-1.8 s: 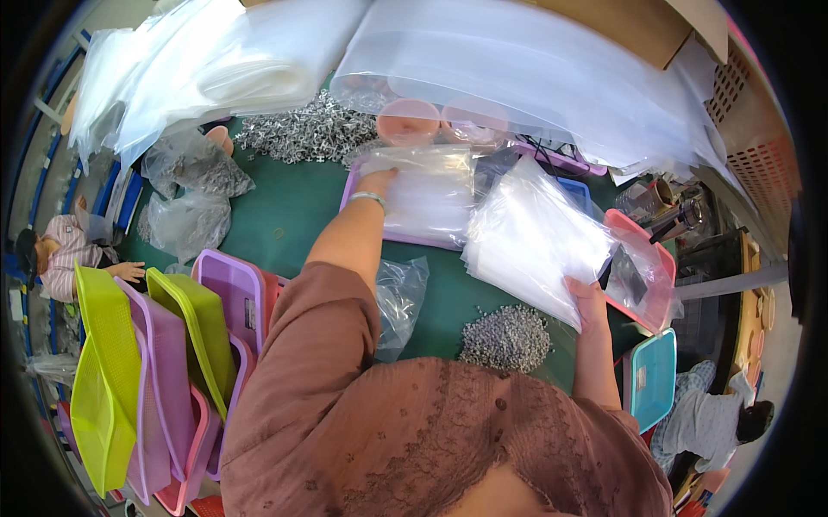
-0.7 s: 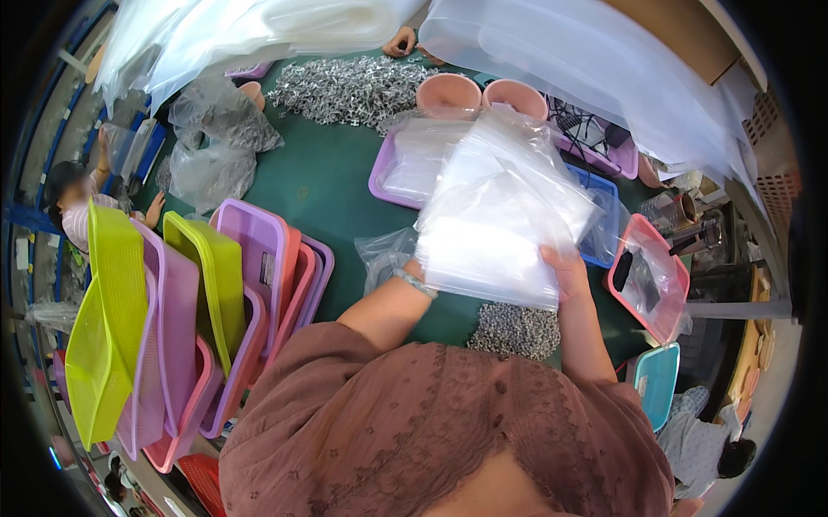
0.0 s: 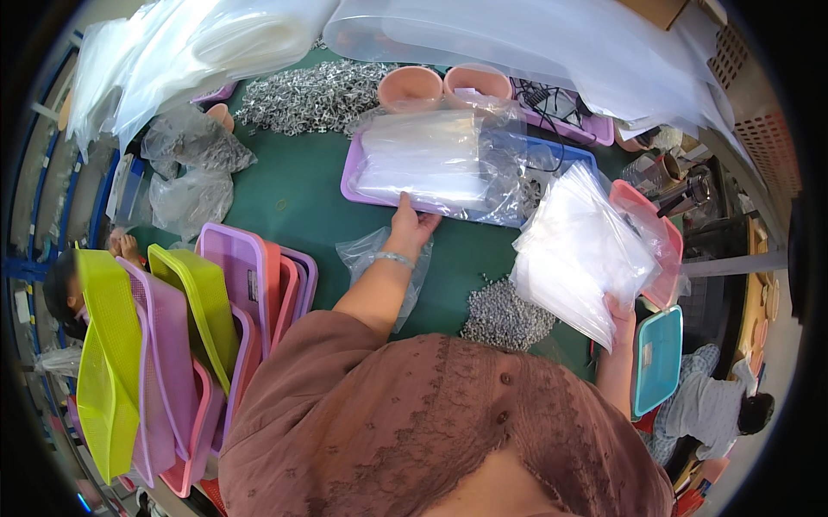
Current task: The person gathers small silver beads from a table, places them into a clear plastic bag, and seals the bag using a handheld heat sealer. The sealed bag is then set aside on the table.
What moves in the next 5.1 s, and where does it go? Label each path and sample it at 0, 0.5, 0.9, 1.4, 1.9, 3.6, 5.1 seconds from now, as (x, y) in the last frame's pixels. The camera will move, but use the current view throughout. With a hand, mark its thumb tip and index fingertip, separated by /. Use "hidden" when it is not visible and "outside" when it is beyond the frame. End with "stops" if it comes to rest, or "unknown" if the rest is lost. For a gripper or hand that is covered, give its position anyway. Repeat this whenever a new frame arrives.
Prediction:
stack of small clear plastic bags: (582, 253) (579, 263) (578, 269) (574, 276) (574, 282) (414, 198) hidden
large clear bag holding white plastic bags: (437, 160) (436, 156) (431, 144) (433, 156) (430, 144) (398, 358) (210, 489)
left hand: (409, 190)/(427, 201) (461, 177)/(474, 190) (441, 161)/(454, 161) (424, 197)/(443, 206) (459, 158)/(467, 159) (248, 502)/(320, 455) (210, 505)/(205, 500)
right hand: (607, 297)/(608, 278) (604, 305)/(604, 287) (600, 312)/(601, 294) (598, 315)/(599, 295) (598, 321)/(601, 305) (487, 250)/(463, 185) (186, 477)/(186, 474)

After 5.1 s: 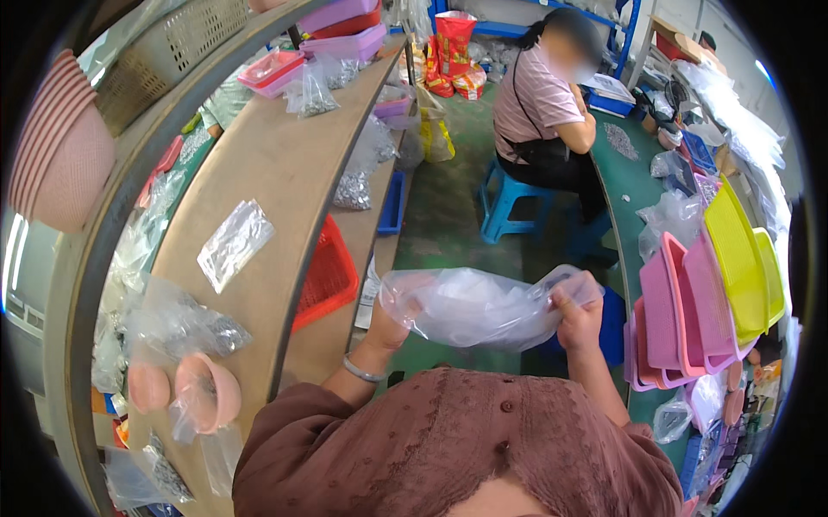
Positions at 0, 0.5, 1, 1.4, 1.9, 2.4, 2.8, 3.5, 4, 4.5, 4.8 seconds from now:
large clear bag holding white plastic bags: (481, 308) (482, 211) (481, 141) (498, 115) (485, 105) (506, 120) (520, 142) (535, 179) (539, 182) (551, 181) (535, 167)
black stapler: hidden hidden hidden hidden hidden hidden hidden hidden (648, 74) (648, 74) (623, 128)
left hand: (424, 299)/(424, 282) (425, 200)/(428, 198) (454, 96)/(459, 103) (484, 89)/(486, 93) (477, 97)/(483, 69) (477, 124)/(493, 100) (486, 139)/(500, 126) (532, 148)/(522, 155) (550, 146)/(536, 158) (545, 148)/(540, 162) (536, 134)/(529, 149)
right hand: (556, 291)/(565, 294) (530, 171)/(539, 170) (519, 124)/(525, 93) (463, 122)/(466, 102) (472, 92)/(467, 92) (465, 105)/(460, 93) (483, 116)/(476, 104) (520, 158)/(540, 148) (558, 197)/(556, 201) (630, 176)/(626, 192) (639, 148)/(633, 162)

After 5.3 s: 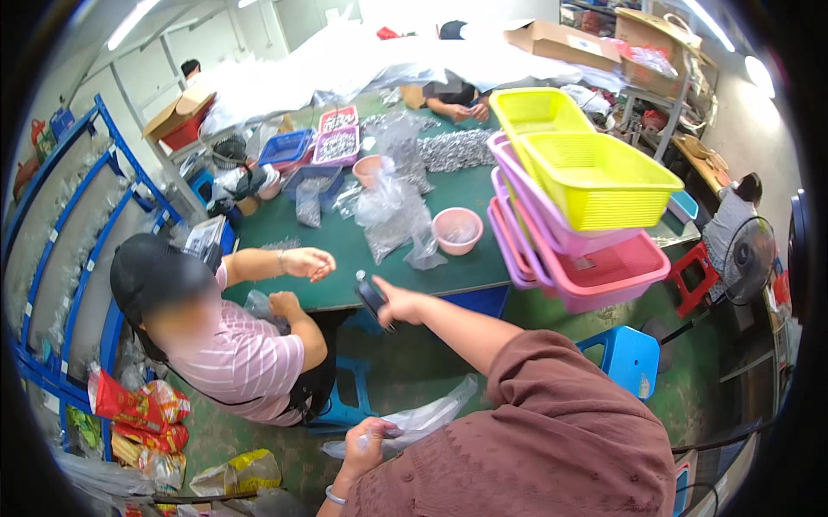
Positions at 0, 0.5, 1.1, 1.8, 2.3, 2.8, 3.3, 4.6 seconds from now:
large clear bag holding white plastic bags: (420, 420) (586, 378) (688, 259) (665, 227) (646, 201) (638, 205) (632, 197) (604, 238)
black stapler: (374, 300) (654, 331) (714, 323) (720, 219) (700, 178) (686, 176) (677, 162) (680, 217)
left hand: (380, 422)/(392, 430) (572, 360)/(572, 370) (680, 205)/(684, 219) (663, 162)/(666, 175) (627, 166)/(620, 173) (625, 194)/(621, 185) (613, 159)/(610, 157) (601, 272)/(595, 279)
right hand: (384, 323)/(372, 278) (618, 358)/(610, 334) (705, 333)/(697, 331) (692, 220)/(688, 215) (666, 176)/(662, 170) (650, 175)/(646, 171) (644, 157)/(640, 153) (642, 246)/(639, 244)

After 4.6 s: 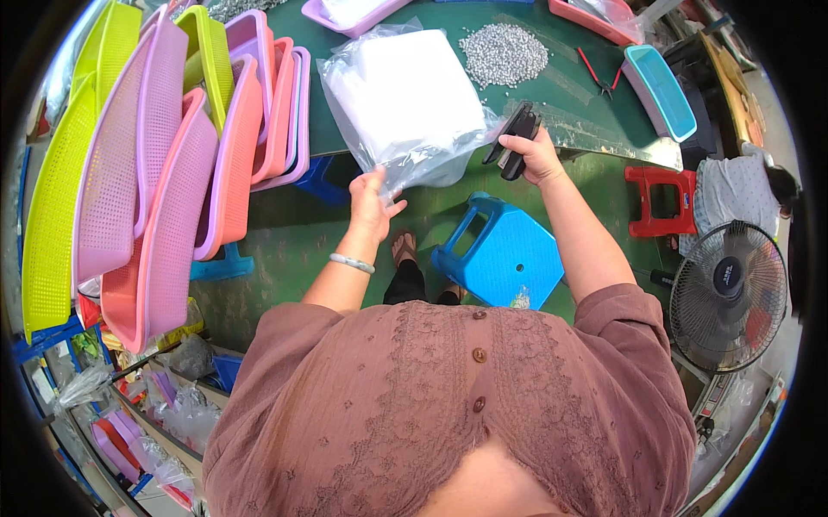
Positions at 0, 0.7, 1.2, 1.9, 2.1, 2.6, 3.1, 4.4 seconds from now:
black stapler: (515, 141) (538, 205) (487, 212) (471, 227) (460, 245) (412, 239) (417, 231) (419, 228)
left hand: (379, 167)/(385, 170) (404, 193)/(407, 192) (418, 183)/(418, 194) (401, 177)/(407, 188) (386, 192)/(378, 193) (390, 192)/(376, 186) (389, 176)/(398, 181) (402, 188)/(397, 184)
right hand: (503, 138)/(508, 129) (552, 196)/(534, 186) (510, 205)/(495, 200) (484, 226)/(484, 212) (455, 244)/(456, 216) (410, 251)/(408, 229) (412, 244)/(412, 220) (415, 234)/(412, 210)

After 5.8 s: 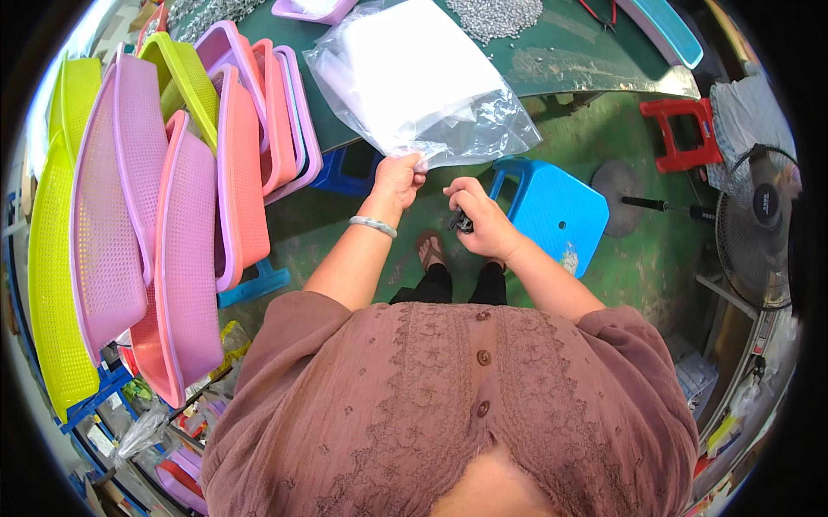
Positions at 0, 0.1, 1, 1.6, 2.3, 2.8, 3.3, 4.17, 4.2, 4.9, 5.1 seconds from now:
black stapler: (462, 220) (460, 217) (444, 192) (468, 194) (457, 163) (455, 167) (449, 166) (475, 193) (474, 194) (444, 189) (445, 190)
left hand: (419, 153)/(419, 152) (419, 153)/(419, 152) (428, 158)/(428, 161) (419, 157)/(421, 161) (414, 156)/(421, 151) (419, 155)/(422, 151) (416, 149)/(423, 151) (417, 156)/(417, 160) (417, 156)/(418, 160) (419, 161)/(421, 168) (420, 163)/(420, 170)
right hand: (461, 226)/(456, 209) (459, 224)/(454, 206) (449, 204)/(438, 181) (493, 160)/(484, 164) (481, 149)/(479, 143) (470, 169)/(482, 163) (454, 203)/(456, 174) (493, 180)/(454, 184) (492, 178)/(455, 183) (431, 182)/(436, 177) (433, 184)/(439, 178)

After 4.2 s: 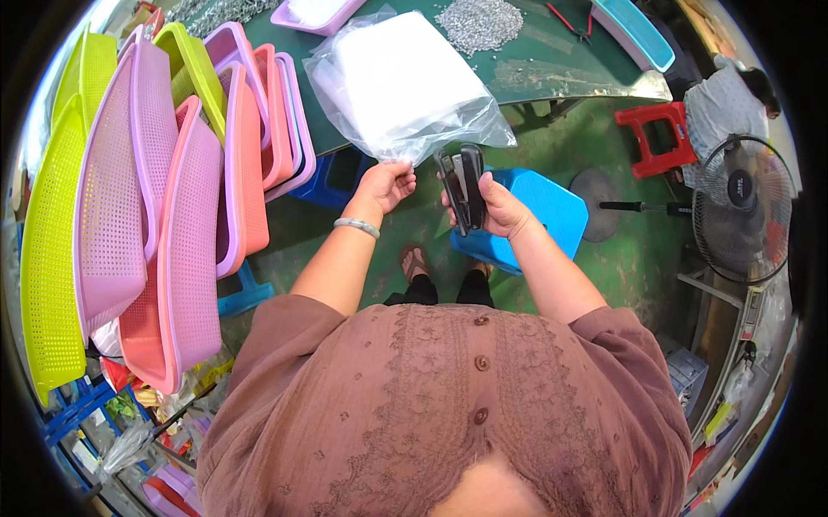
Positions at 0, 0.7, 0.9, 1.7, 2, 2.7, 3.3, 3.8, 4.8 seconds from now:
black stapler: (464, 189) (433, 189) (435, 190) (436, 189) (443, 196) (564, 54) (577, 56) stops
left hand: (406, 160)/(407, 164) (409, 165)/(410, 172) (410, 166)/(409, 174) (414, 169)/(411, 175) (412, 175)/(411, 178) (413, 180)/(371, 171) (392, 170)/(390, 169) (365, 164)/(382, 175) (378, 163)/(391, 168)
right hand: (480, 175)/(444, 182) (421, 183)/(424, 180) (423, 185)/(428, 181) (425, 183)/(429, 182) (433, 191)/(435, 188) (562, 66)/(574, 52) (470, 180)/(451, 158) (425, 118)/(426, 115) (472, 138)/(464, 128)

